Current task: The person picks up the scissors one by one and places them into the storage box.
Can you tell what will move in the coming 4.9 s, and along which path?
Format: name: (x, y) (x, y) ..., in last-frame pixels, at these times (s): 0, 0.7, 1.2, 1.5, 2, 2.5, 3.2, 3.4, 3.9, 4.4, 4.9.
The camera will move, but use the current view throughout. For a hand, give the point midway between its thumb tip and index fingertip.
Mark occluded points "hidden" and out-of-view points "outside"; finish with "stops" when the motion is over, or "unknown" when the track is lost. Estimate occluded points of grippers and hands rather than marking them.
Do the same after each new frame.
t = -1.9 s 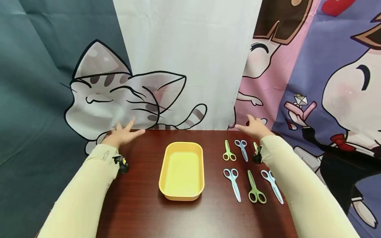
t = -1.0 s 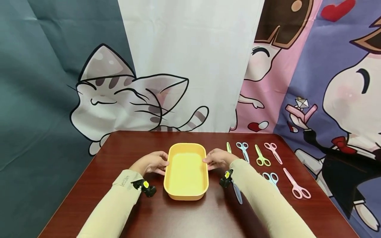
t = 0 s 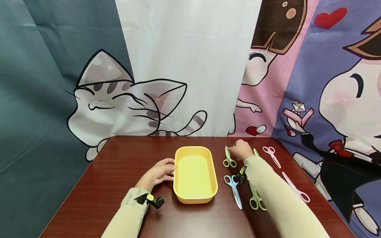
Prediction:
light green scissors: (229, 158) (228, 155) (227, 153) (214, 145) (196, 148) (195, 155) (194, 159) (194, 161) stops
right hand: (230, 152) (228, 158) (227, 154) (215, 149) (197, 152) (195, 159) (196, 162) (196, 162) (195, 166) (200, 150) (238, 142)

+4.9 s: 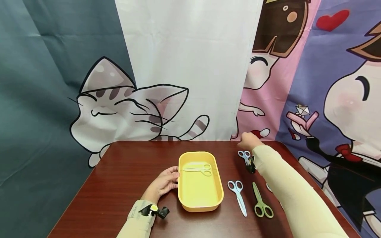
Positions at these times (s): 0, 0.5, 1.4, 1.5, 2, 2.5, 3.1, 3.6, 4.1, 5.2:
light blue scissors: (246, 159) (245, 159) (243, 153) (239, 151) (211, 148) (196, 164) (195, 176) stops
right hand: (241, 147) (247, 159) (245, 156) (240, 155) (213, 153) (198, 168) (199, 178) (199, 180) (199, 172) (260, 157)

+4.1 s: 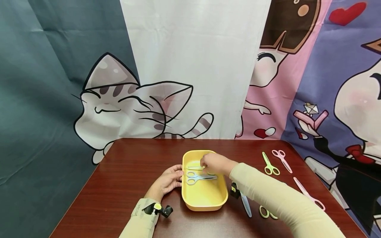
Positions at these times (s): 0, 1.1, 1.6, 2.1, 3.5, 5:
light green scissors: (269, 165) (269, 165) (268, 165) hidden (207, 167) (204, 190)
right hand: (203, 171) (265, 157) (270, 164) unknown

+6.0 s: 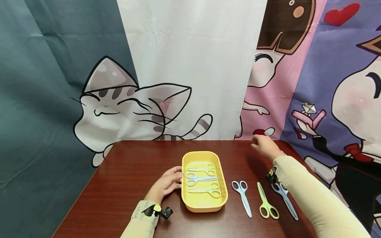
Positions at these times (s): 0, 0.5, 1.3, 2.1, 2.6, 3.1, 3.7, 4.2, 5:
pink scissors: (281, 158) (280, 158) (280, 159) (222, 158) (202, 187) (200, 198) stops
right hand: (252, 145) (285, 160) (285, 165) (226, 163) (209, 189) (207, 199) stops

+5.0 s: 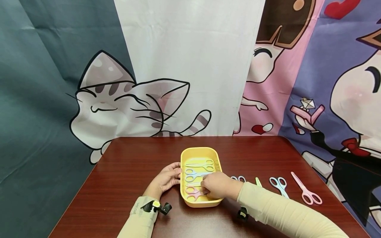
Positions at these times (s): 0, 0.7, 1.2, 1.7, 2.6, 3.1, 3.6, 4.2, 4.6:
pink scissors: (305, 190) (305, 190) (305, 190) (305, 190) (266, 168) (254, 160) (210, 169) (200, 187) (201, 191)
right hand: (208, 193) (230, 155) (287, 159) (306, 178) unknown

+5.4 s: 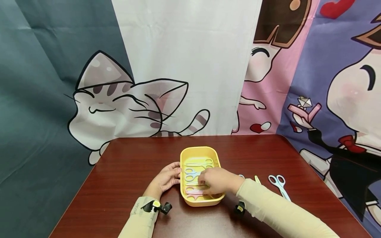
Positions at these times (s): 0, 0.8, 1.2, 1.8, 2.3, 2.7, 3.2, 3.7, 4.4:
light blue scissors: (282, 189) (282, 189) (284, 191) (284, 189) (256, 164) (223, 156) (198, 168) (197, 178) (198, 182)
right hand: (203, 189) (268, 166) (285, 189) (286, 188) (259, 166) (226, 159) (203, 170) (199, 180) (201, 182)

